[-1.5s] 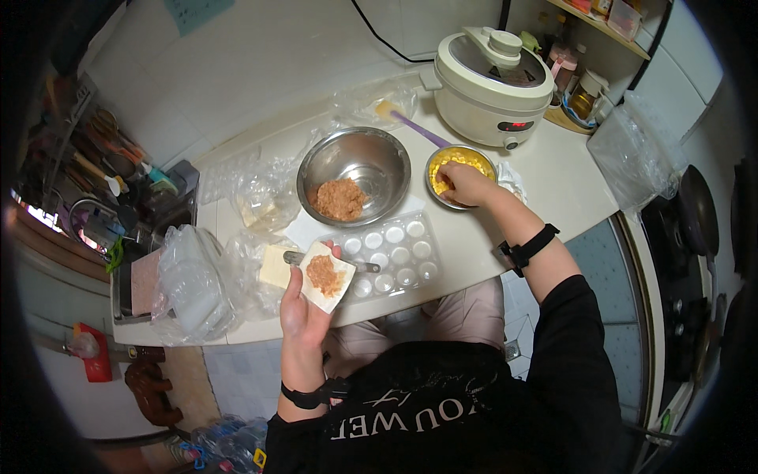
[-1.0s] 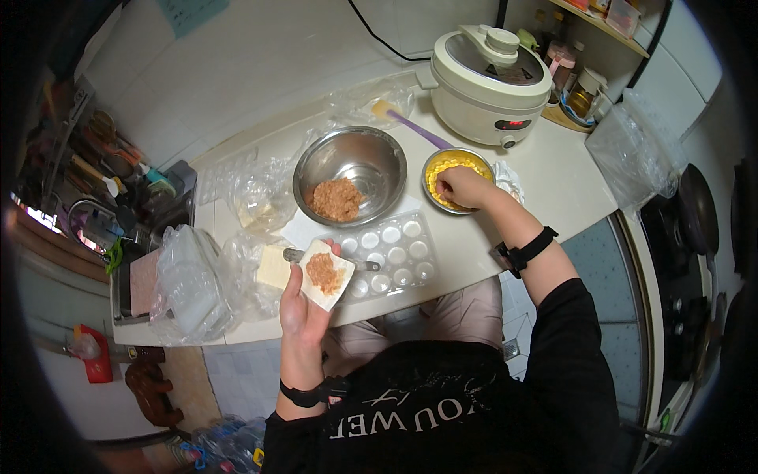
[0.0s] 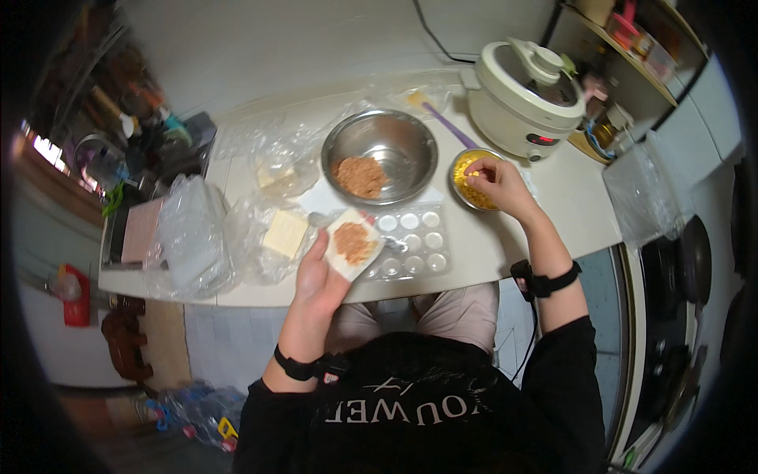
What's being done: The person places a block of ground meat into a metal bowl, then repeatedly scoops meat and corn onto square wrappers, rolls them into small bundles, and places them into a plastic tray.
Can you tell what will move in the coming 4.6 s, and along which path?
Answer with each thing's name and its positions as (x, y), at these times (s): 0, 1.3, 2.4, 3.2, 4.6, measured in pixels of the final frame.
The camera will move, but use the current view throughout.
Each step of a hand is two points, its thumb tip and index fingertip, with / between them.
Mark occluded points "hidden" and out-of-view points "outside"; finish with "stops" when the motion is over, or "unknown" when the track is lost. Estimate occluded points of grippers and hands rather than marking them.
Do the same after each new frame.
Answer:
metal filling spreader: (359, 232) (359, 232) (377, 231) (374, 244) (351, 251)
square wonton wrapper: (353, 244) (358, 253) (333, 240) (335, 242) (351, 252)
left hand: (321, 226)/(355, 214) (329, 234)/(367, 219) (292, 231)/(329, 212) (296, 229)/(332, 210) (334, 230)/(367, 211)
right hand: (465, 184)/(465, 179) (363, 255)/(356, 240) (413, 245)/(396, 227) (420, 250)/(387, 233) (364, 272)/(363, 261)

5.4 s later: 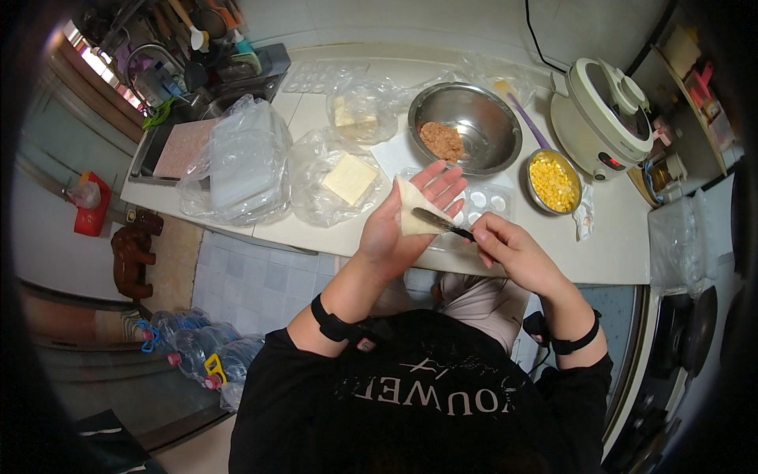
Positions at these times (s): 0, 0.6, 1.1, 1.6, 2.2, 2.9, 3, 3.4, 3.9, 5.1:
metal filling spreader: (451, 228) (449, 230) (454, 235) (449, 234) (450, 231) (465, 233) (465, 234) (462, 237) (463, 238) (516, 221)
square wonton wrapper: (418, 210) (418, 209) (422, 212) (426, 217) (428, 211) (407, 202) (406, 201) (413, 207) (434, 208) (502, 202)
left hand: (398, 172)/(441, 162) (378, 173)/(441, 170) (413, 202)/(453, 154) (395, 168)/(455, 162) (411, 169)/(455, 153) (387, 164)/(413, 162) (384, 165)/(402, 176) (393, 167)/(410, 190) (424, 173)/(455, 187) (495, 205)/(488, 199)
right hand: (474, 231)/(470, 246) (470, 237)/(459, 224) (477, 250)/(456, 222) (481, 256)/(454, 224) (477, 253)/(453, 220) (482, 252)/(472, 223) (480, 252)/(470, 224) (482, 256)/(468, 226) (481, 252)/(471, 227) (527, 230)/(527, 228)

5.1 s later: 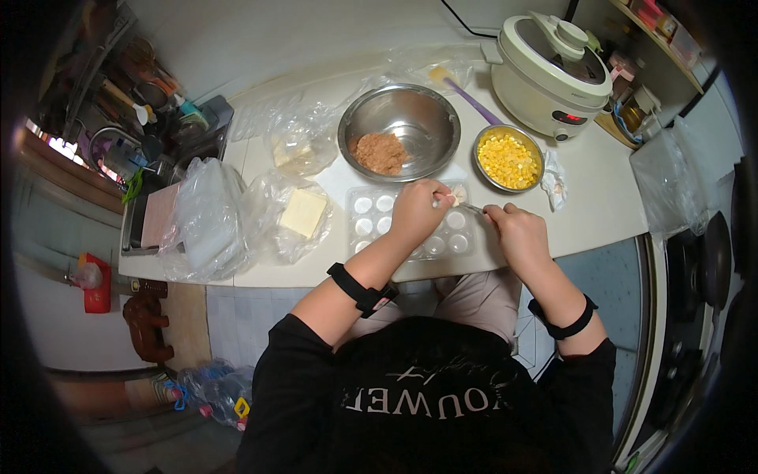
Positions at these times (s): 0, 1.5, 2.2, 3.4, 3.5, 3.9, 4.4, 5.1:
metal filling spreader: (476, 211) (507, 202) (508, 204) (418, 153) (422, 154) (420, 156) (414, 163) (408, 164)
square wonton wrapper: (303, 212) (309, 202) (309, 203) (328, 198) (330, 200) (341, 189) (344, 191) (347, 194)
left hand: (451, 200)/(444, 196) (321, 215)/(314, 210) (316, 212)/(312, 211) (310, 200)/(324, 192) (312, 200)/(330, 194) (326, 187)/(346, 183) (328, 189)/(346, 185) (332, 191)/(350, 186)
right hand: (490, 218)/(490, 215) (518, 215)/(511, 207) (521, 219)/(516, 213) (452, 150)/(434, 146) (451, 149)/(436, 147) (443, 153)/(428, 152) (430, 156)/(417, 157) (416, 160)/(409, 162)

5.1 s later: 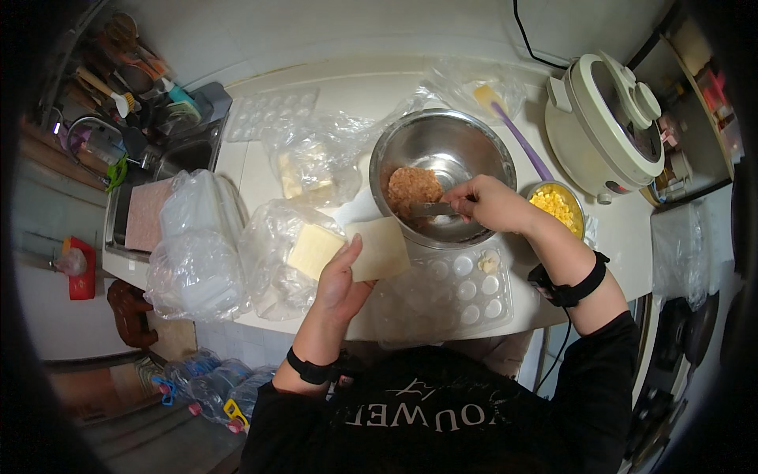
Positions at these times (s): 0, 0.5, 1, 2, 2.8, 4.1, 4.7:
metal filling spreader: (445, 209) (439, 202) (461, 204) (435, 245) (418, 264) (429, 199) (431, 202)
square wonton wrapper: (377, 249) (377, 248) (364, 239) (363, 258) (359, 255) (332, 241) (328, 242)
left hand: (354, 235)/(374, 226) (357, 234)/(374, 225) (334, 227)/(362, 208) (323, 249)/(362, 209) (322, 247)/(356, 207) (294, 234)/(319, 207) (292, 236)/(316, 208)
right hand: (456, 206)/(446, 205) (446, 201)/(438, 201) (486, 226)/(468, 211) (478, 292)/(433, 265) (460, 308)/(412, 287) (452, 206)/(434, 190) (450, 207)/(433, 201)

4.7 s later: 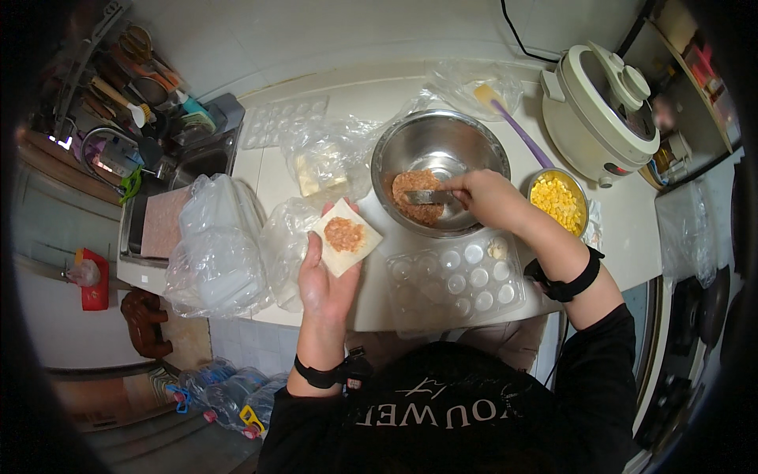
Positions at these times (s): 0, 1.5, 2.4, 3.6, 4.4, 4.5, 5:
metal filling spreader: (439, 197) (442, 248) (410, 241) stops
square wonton wrapper: (345, 236) (350, 244) (421, 272) (404, 269) (430, 276) (427, 276) (425, 271)
left hand: (310, 231)/(332, 204) (311, 242)/(342, 212) (395, 252)/(429, 239) (374, 252)/(405, 237) (407, 253)/(447, 246) (404, 254)/(445, 246) (391, 254)/(430, 242)
right hand: (457, 198)/(441, 194) (482, 276)/(448, 253) (507, 242)/(506, 230) (547, 203)/(546, 200) (443, 279)/(445, 268) (437, 276)/(434, 266) (472, 243)/(465, 230)

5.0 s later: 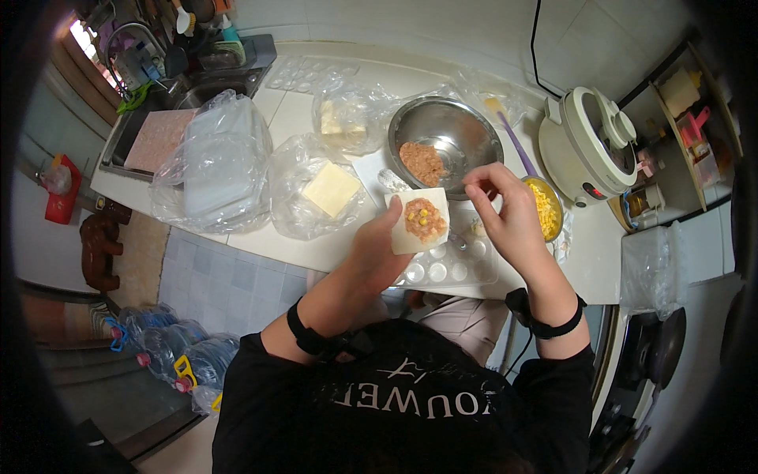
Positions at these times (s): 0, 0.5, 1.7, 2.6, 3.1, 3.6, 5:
metal filling spreader: (400, 190) (431, 200) (434, 198) (418, 237) (416, 247) (421, 249) (424, 260)
square wonton wrapper: (420, 220) (416, 231) (406, 238) (385, 230) (388, 232) (392, 231) (400, 236)
left hand: (395, 197)/(429, 197) (390, 203)/(427, 208) (387, 209)/(415, 215) (362, 191)/(398, 175) (367, 191)/(411, 178) (339, 190)/(422, 189) (405, 196)/(433, 167)
right hand: (471, 197)/(467, 185) (457, 228)/(441, 208) (431, 221)/(434, 214) (444, 248)/(441, 255) (442, 255)/(446, 269) (444, 264)/(431, 237) (453, 283)/(431, 249)

